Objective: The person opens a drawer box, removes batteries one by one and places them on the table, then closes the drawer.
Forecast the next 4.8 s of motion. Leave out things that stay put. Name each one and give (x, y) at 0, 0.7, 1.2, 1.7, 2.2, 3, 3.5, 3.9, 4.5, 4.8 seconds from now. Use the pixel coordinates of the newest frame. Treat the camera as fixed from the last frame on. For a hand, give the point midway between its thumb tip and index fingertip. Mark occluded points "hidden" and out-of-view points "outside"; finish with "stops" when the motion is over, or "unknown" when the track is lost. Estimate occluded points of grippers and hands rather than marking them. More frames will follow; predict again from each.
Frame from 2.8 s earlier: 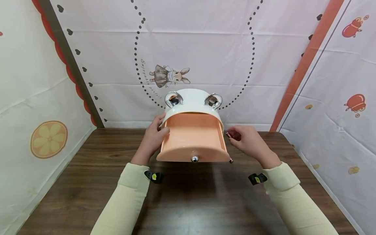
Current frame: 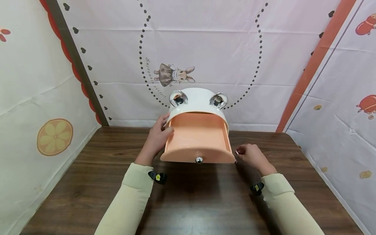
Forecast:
right hand: (236, 154) (237, 158) (237, 159) (237, 155) (239, 148) (236, 133) (230, 130) (223, 131) (216, 141) (213, 146)

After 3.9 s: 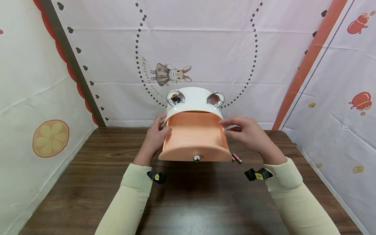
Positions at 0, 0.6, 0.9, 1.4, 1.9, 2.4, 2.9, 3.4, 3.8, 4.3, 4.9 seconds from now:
dark blue battery: hidden hidden hidden hidden hidden hidden hidden hidden (195, 142) (197, 138) (201, 136)
right hand: (220, 129) (213, 140) (211, 144) (204, 149) (195, 152) (192, 155) (194, 156) (194, 147) (194, 144) (191, 143) (195, 141)

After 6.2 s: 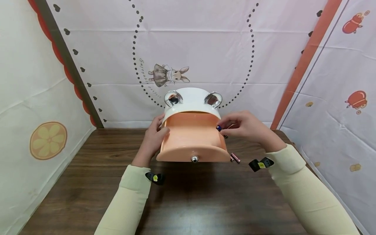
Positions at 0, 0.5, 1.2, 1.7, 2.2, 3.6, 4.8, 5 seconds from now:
dark blue battery: (223, 132) (230, 133) (240, 136) (243, 140) (246, 144) (245, 152) (241, 154) (241, 155)
right hand: (217, 130) (227, 131) (235, 134) (239, 139) (241, 142) (241, 151) (239, 155) (239, 156)

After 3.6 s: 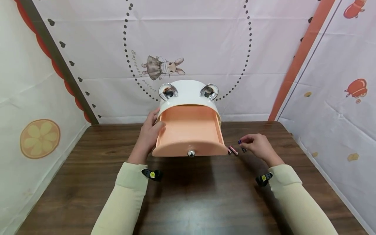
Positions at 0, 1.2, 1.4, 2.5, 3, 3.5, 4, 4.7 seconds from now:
right hand: (238, 144) (236, 148) (237, 149) (234, 144) (231, 143) (219, 153) (196, 160) (190, 158)

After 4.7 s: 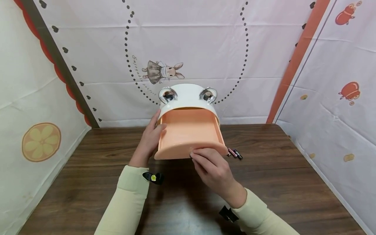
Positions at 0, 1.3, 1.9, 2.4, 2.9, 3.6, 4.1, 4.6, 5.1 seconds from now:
peach drawer with silver knob: (191, 136) (189, 122) (189, 117) stops
right hand: (189, 159) (185, 132) (185, 122) (185, 122) (188, 123) (188, 133) (183, 136) (183, 136) (183, 141)

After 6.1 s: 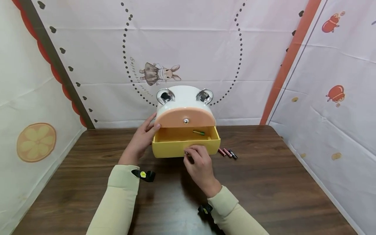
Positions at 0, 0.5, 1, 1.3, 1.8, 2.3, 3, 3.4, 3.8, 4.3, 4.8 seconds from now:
left hand: (156, 117) (156, 118) (154, 124) stops
right hand: (182, 153) (183, 160) (183, 164) (183, 165) (183, 165) (189, 153) (197, 140) (199, 137) (199, 136) (197, 137) (197, 140)

